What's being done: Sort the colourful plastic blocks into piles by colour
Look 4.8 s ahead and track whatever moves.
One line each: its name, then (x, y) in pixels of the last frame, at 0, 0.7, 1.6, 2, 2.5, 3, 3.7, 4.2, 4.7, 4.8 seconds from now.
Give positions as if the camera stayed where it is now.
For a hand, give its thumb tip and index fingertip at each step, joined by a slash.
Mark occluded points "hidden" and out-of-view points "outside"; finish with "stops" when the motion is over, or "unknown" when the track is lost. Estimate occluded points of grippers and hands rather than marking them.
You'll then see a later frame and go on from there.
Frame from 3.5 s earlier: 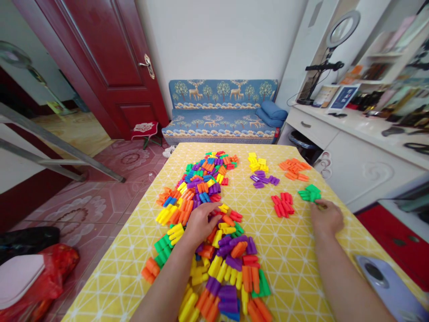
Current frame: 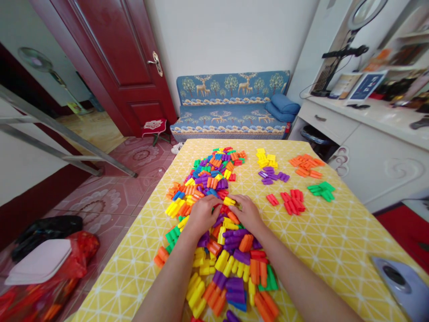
yellow plastic block: (229, 201) (232, 197) (231, 199) (231, 200) (267, 159) (271, 160) (269, 161) hidden hidden hidden
heap of mixed-colour blocks: (217, 224) (217, 224) (217, 224) (217, 224) (217, 224) (217, 224) (217, 224) (210, 220) (213, 210) (213, 209)
left hand: (220, 206)/(225, 205) (219, 206)/(225, 205) (219, 207)/(225, 205) (219, 207)/(225, 205) (219, 206)/(225, 205) (219, 207)/(225, 206) (220, 207)/(224, 206) (221, 199)/(225, 199) (246, 173)/(250, 172) (246, 170)/(250, 168)
right hand: (231, 206)/(227, 196) (238, 199)/(237, 196) (235, 203)/(234, 199) (235, 204)/(234, 199) (262, 162)/(263, 161) (274, 163)/(273, 161) outside/(255, 252) (227, 220)/(233, 196) (247, 196)/(237, 189) (248, 195)/(237, 189)

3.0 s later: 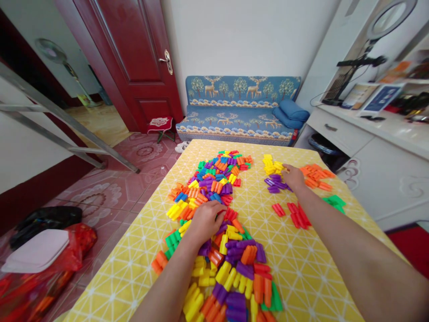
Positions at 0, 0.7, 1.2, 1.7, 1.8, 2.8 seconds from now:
heap of mixed-colour blocks: (219, 230) (219, 230) (213, 227) (217, 216) stops
left hand: (223, 213)/(229, 212) (224, 213)/(229, 212) (227, 206)/(230, 206) (254, 180)/(259, 179) (255, 177)/(258, 175) (248, 173)/(251, 169)
right hand: (282, 170)/(281, 168) outside/(261, 267) (231, 229)/(238, 203) (254, 204)/(243, 196) stops

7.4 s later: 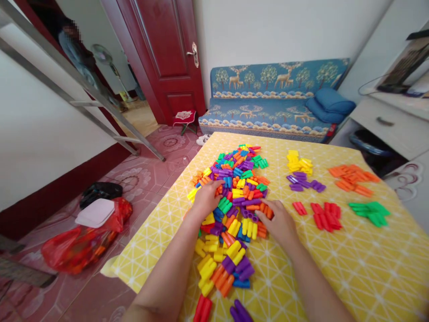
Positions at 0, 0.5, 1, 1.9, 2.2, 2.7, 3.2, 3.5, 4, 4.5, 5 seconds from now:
orange plastic block: (266, 210) (259, 209) (288, 198) (366, 181) (363, 177) hidden hidden hidden hidden hidden hidden
orange plastic block: (220, 190) (249, 197) (247, 195) (246, 195) (245, 194) (245, 195) (249, 195) (249, 195) hidden hidden hidden
purple plastic block: hidden hidden hidden hidden hidden hidden (251, 209) (254, 207) (256, 202) (253, 207) (265, 208)
left hand: (220, 196)/(224, 183) (251, 214)/(257, 193) (248, 207)/(249, 194) (248, 207)/(248, 194) (246, 205)/(247, 193) (240, 201)/(245, 191) (238, 207)/(244, 198) (243, 206)/(247, 196) (242, 199)/(244, 195) (247, 206)/(246, 204) (242, 200)/(242, 199)
right hand: (259, 210)/(260, 201) (257, 213)/(258, 196) (284, 199)/(289, 193) (360, 180)/(364, 180) (296, 185)/(293, 177) (252, 206)/(252, 195) (253, 215)/(248, 202) (253, 208)/(251, 205) (264, 204)/(259, 200) (251, 210)/(250, 206) (263, 205)/(261, 206)

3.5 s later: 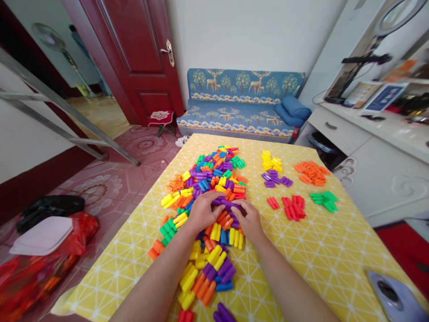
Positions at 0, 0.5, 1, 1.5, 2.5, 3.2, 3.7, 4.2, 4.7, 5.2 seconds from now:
purple plastic block: (234, 207) (235, 201) (232, 207) (244, 206) (235, 203) (262, 186) (278, 175) hidden hidden hidden
orange plastic block: hidden hidden hidden hidden (240, 191) (240, 191) (239, 190) (229, 196) (225, 200) (225, 198)
left hand: (224, 206)/(227, 196) (222, 200)/(224, 195) (227, 206)/(226, 204) (223, 200)/(222, 200) (219, 202)/(223, 195) (219, 200)/(221, 194) (223, 202)/(219, 205) (225, 206)/(224, 193) (225, 207)/(226, 196) (222, 203)/(222, 195)
right hand: (233, 207)/(231, 204) (243, 202)/(238, 199) (231, 209)/(231, 205) (242, 203)/(241, 204) (237, 206)/(238, 199) unknown

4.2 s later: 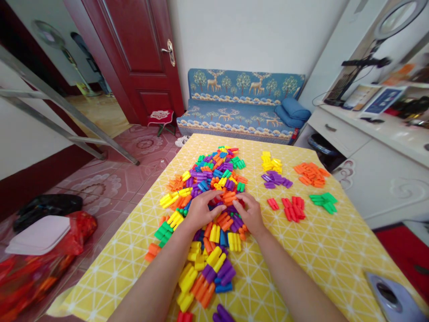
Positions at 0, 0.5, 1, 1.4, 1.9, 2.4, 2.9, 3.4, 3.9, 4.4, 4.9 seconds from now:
orange plastic block: (229, 197) (226, 201) (225, 199) (231, 199) (304, 168) (301, 168) (305, 171) hidden hidden hidden hidden
yellow plastic block: hidden hidden hidden hidden hidden hidden (219, 187) (226, 191) (234, 193) (229, 195) (235, 190)
yellow plastic block: hidden hidden hidden hidden hidden hidden hidden (221, 191) (220, 193) (220, 194) (209, 190)
left hand: (225, 206)/(225, 194) (225, 207)/(226, 197) (222, 203)/(222, 195) (224, 205)/(224, 199) (224, 205)/(226, 200) (223, 204)/(226, 200) (214, 195)/(217, 192) (218, 197)/(219, 187) (218, 205)/(226, 189) (211, 203)/(222, 192) (212, 193)/(212, 186)
right hand: (236, 200)/(234, 198) (233, 202)/(231, 197) (225, 209)/(224, 193) (233, 205)/(234, 191) (300, 170)/(305, 167) (296, 172)/(298, 171) (219, 199)/(216, 179) (226, 193)/(224, 189) (232, 199)/(233, 185) (229, 199)/(225, 190) (237, 194)/(236, 187)

